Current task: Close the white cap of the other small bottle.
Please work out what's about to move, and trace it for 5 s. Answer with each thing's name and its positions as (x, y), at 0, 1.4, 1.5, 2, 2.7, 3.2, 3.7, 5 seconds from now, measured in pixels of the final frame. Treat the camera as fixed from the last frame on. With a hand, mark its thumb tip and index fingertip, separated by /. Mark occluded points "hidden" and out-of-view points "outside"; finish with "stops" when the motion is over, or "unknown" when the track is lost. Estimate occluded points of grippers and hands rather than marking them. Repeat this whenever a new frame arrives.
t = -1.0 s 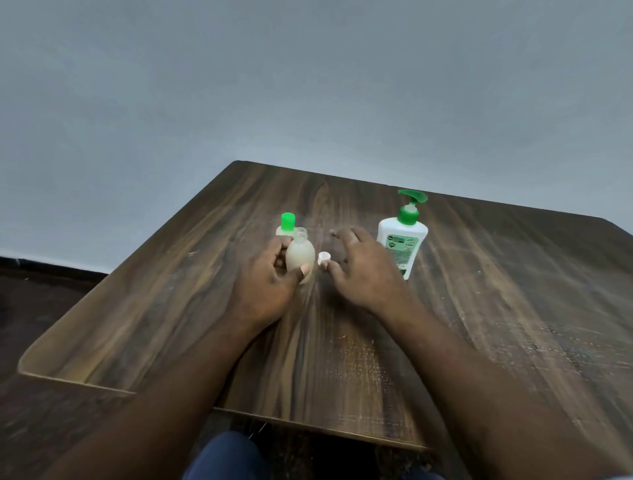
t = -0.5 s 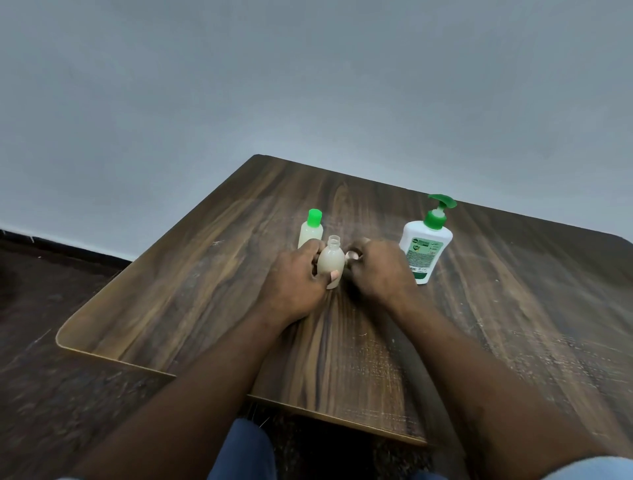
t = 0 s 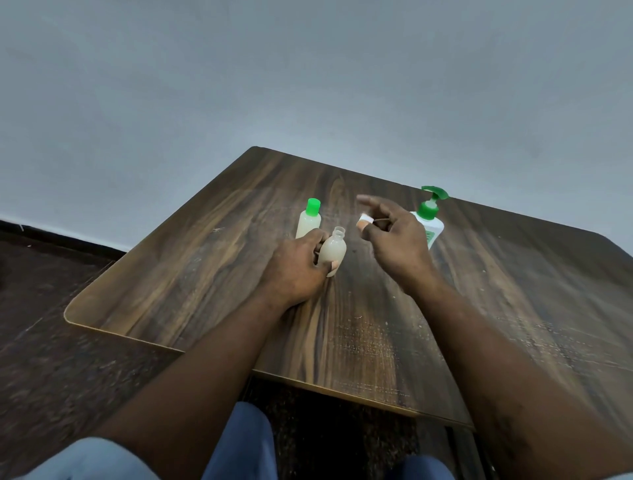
small white bottle cap: (365, 221) (341, 227) (340, 226) (339, 229) (343, 230) (348, 230) (352, 212) (351, 211)
small oval translucent bottle: (333, 250) (334, 251) (335, 250) (334, 251) (339, 252) (339, 250) (343, 232) (345, 233)
white and green sanitizer pump bottle: (427, 232) (427, 232) (427, 232) (427, 232) (427, 232) (427, 232) (427, 232) (407, 240)
left hand: (335, 263)/(330, 242) (334, 258)/(329, 232) (336, 260)/(332, 231) (333, 259)/(330, 231) (340, 259)/(336, 232) (337, 260)/(336, 240) (330, 263)/(328, 245) (342, 260)/(335, 255)
right hand: (364, 226)/(357, 201) (321, 234)/(339, 223) (332, 231)/(335, 214) (341, 235)/(332, 220) (334, 234)/(346, 224) (335, 265)/(347, 247) (339, 243)/(348, 228) (387, 232)/(398, 221)

